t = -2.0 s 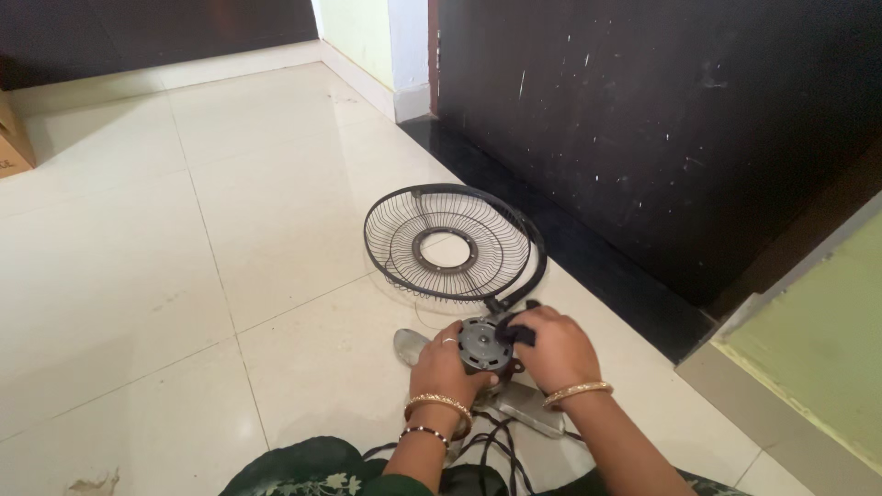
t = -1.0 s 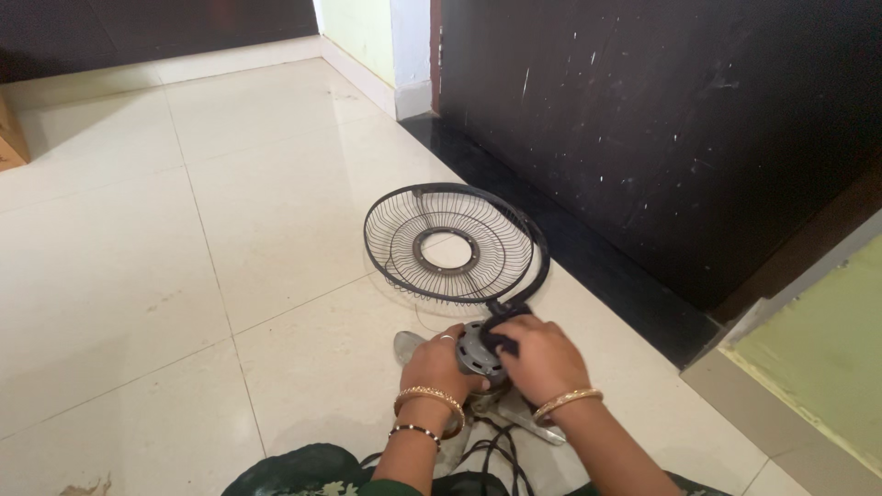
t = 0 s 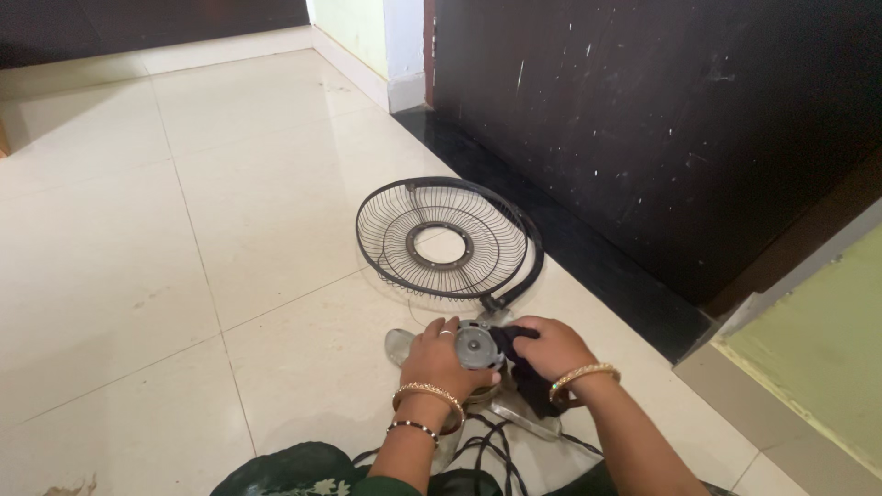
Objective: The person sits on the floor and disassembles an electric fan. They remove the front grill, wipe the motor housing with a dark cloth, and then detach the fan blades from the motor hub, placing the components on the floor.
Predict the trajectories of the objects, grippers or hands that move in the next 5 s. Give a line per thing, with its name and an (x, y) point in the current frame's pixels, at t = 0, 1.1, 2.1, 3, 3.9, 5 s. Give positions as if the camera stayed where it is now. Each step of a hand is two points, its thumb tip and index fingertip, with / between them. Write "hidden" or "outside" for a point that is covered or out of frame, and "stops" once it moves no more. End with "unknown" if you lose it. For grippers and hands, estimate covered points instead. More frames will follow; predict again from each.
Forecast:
dark cloth: (522, 354) (528, 366) (507, 351) (504, 324) (485, 324) (496, 318)
left hand: (495, 382)/(451, 319) (492, 383)/(445, 317) (491, 375)/(473, 318) (495, 386)/(451, 318) stops
right hand: (518, 343)/(508, 330) (525, 346)/(521, 338) (496, 350)/(488, 331) (505, 346)/(504, 309) (483, 346)/(482, 302) (490, 339)/(492, 296)

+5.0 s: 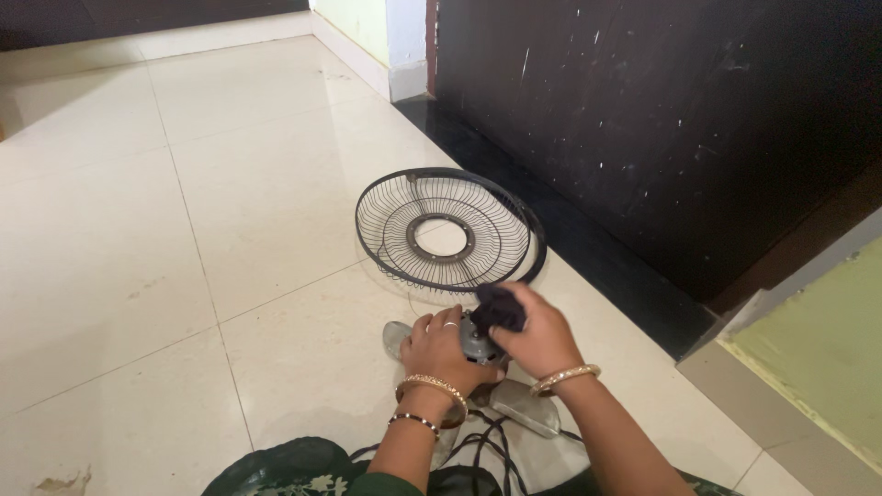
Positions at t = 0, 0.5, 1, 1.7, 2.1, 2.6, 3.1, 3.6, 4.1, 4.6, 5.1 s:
dark cloth: (499, 310) (497, 314) (517, 321) (532, 322) (516, 309) (500, 310) (491, 315) (495, 314) (504, 318) (494, 317) (509, 328)
right hand: (493, 331)/(495, 287) (494, 336)/(494, 294) (507, 335)/(514, 321) (521, 322)/(522, 327) (519, 334)/(519, 300) (499, 335)/(496, 294) (492, 339)/(491, 296) (498, 337)/(497, 295) (513, 345)/(504, 305) (498, 346)/(491, 300) (504, 347)/(508, 312)

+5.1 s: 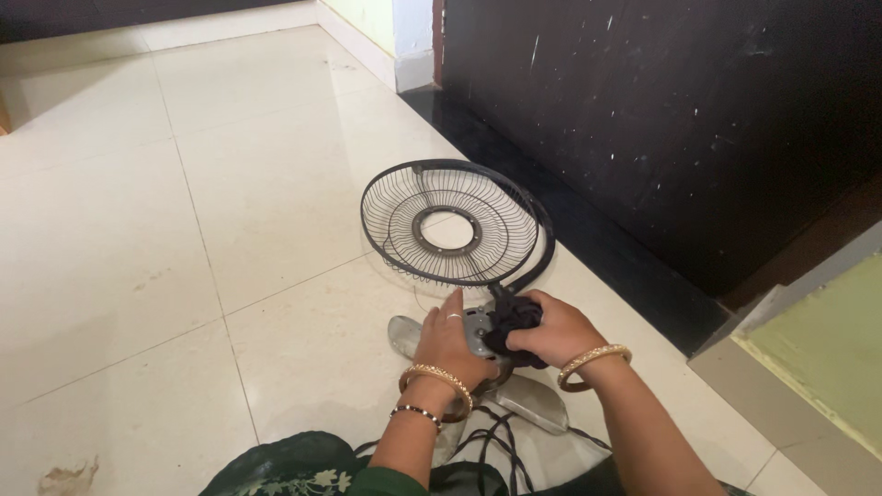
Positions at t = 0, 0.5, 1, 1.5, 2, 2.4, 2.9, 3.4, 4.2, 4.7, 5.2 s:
dark cloth: (515, 324) (525, 333) (515, 327) (503, 311) (491, 318) (492, 320) (500, 318) (500, 299) (494, 307) (506, 297) (499, 300)
fan motor with blades: (482, 343) (483, 342) (482, 343) (485, 345) (492, 363) (491, 358) (490, 350) (489, 346) stops
left hand: (500, 371)/(452, 291) (503, 373)/(452, 290) (498, 370)/(452, 289) (498, 372)/(453, 290) (500, 368)/(454, 284) (499, 371)/(455, 285) (500, 373)/(481, 300) (497, 373)/(477, 318) (497, 368)/(461, 319) (498, 370)/(465, 321) (496, 375)/(445, 292)
right hand: (511, 342)/(514, 308) (520, 353)/(521, 330) (525, 351)/(517, 324) (505, 334)/(495, 294) (492, 340)/(487, 298) (495, 345)/(490, 305) (508, 334)/(496, 304) (489, 312)/(501, 267) (499, 332)/(500, 283) (504, 321)/(515, 271) (499, 324)/(512, 274)

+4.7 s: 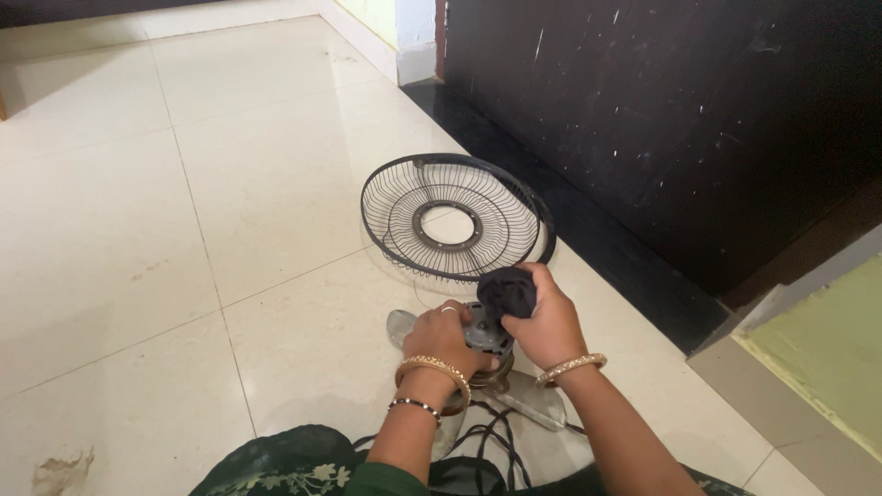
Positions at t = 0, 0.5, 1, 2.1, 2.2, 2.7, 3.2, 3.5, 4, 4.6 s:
dark cloth: (506, 293) (498, 296) (479, 300) (485, 302) (495, 297) (490, 305) (499, 318) (507, 330) (530, 351) (587, 348)
left hand: (496, 366)/(465, 317) (495, 371)/(444, 288) (493, 368)/(436, 279) (494, 374)/(437, 280) (497, 372)/(439, 281) (494, 374)/(465, 302) (494, 365)/(473, 303) (495, 369)/(473, 316) (509, 375)/(494, 333) (564, 334)/(552, 318)
right hand: (503, 318)/(515, 268) (499, 321)/(512, 270) (485, 324)/(491, 274) (495, 327)/(495, 277) (501, 320)/(506, 267) (501, 330)/(498, 277) (509, 345)/(506, 295) (514, 354)/(518, 301) (530, 379)/(533, 323) (580, 390)/(579, 315)

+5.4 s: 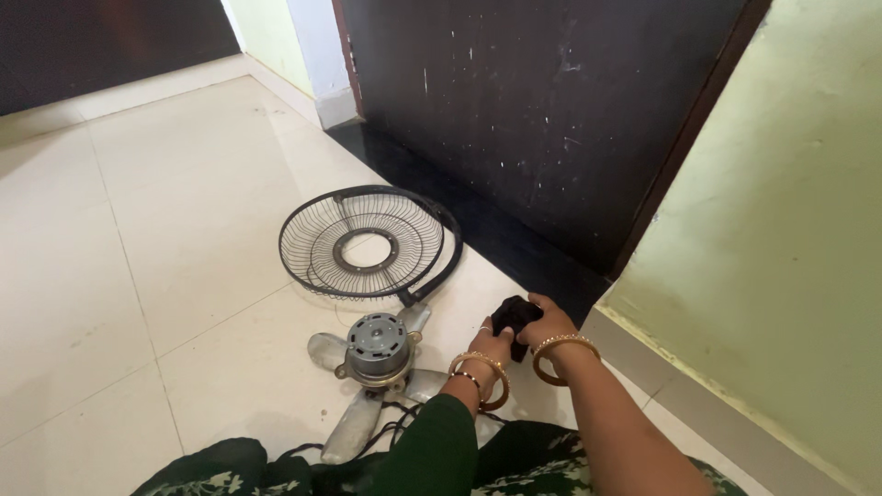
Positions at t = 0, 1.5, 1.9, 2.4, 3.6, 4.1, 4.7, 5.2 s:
dark cloth: (515, 318) (406, 303) stops
fan motor with blades: (378, 351) (391, 352) (394, 356) (389, 352) (398, 318) (387, 317) (392, 316) (387, 306)
left hand: (510, 329)/(487, 315) (372, 361)/(344, 374) (372, 361)/(373, 370) (370, 358)/(383, 360) (368, 355)/(382, 321) (373, 361)/(362, 323) (383, 362)/(357, 299) (386, 362)/(364, 301)
right hand: (522, 339)/(532, 296) (416, 363)/(422, 358) (409, 381)/(431, 353) (412, 374)/(427, 345) (444, 318)/(423, 328) (438, 318)/(417, 343) (453, 305)/(432, 342) (459, 290)/(436, 332)

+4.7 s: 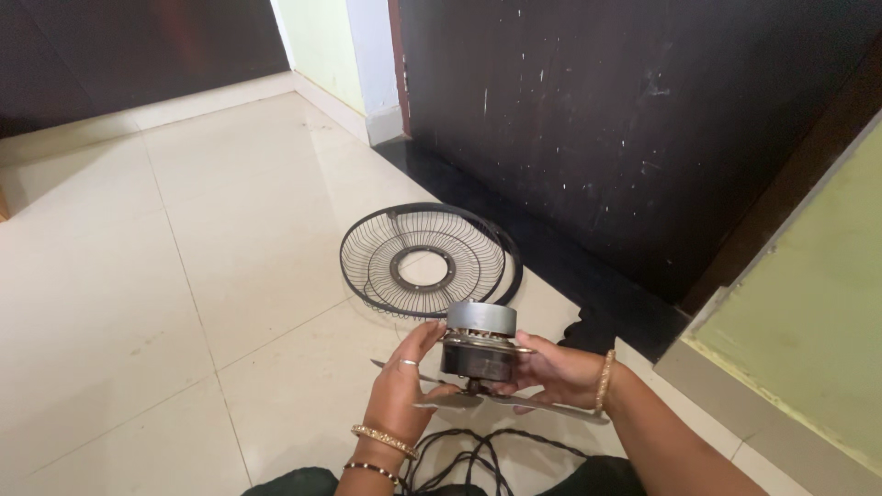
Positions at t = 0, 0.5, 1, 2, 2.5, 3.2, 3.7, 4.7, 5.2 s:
fan motor with blades: (480, 344) (476, 335) (480, 333) (486, 318) (491, 325) (500, 327) stops
left hand: (457, 390)/(432, 322) (461, 390)/(436, 325) (465, 383)/(442, 321) (475, 376)/(441, 315) (477, 379)/(445, 318) (484, 376)/(449, 321) (485, 376)/(448, 323) (488, 377)/(449, 318) (489, 375)/(452, 317)
right hand: (522, 331)/(495, 368) (533, 316)/(500, 358) (543, 318)/(514, 344) (545, 328)/(535, 307) (532, 395)/(534, 319) (531, 376)/(548, 315) (536, 374)/(549, 310) stops

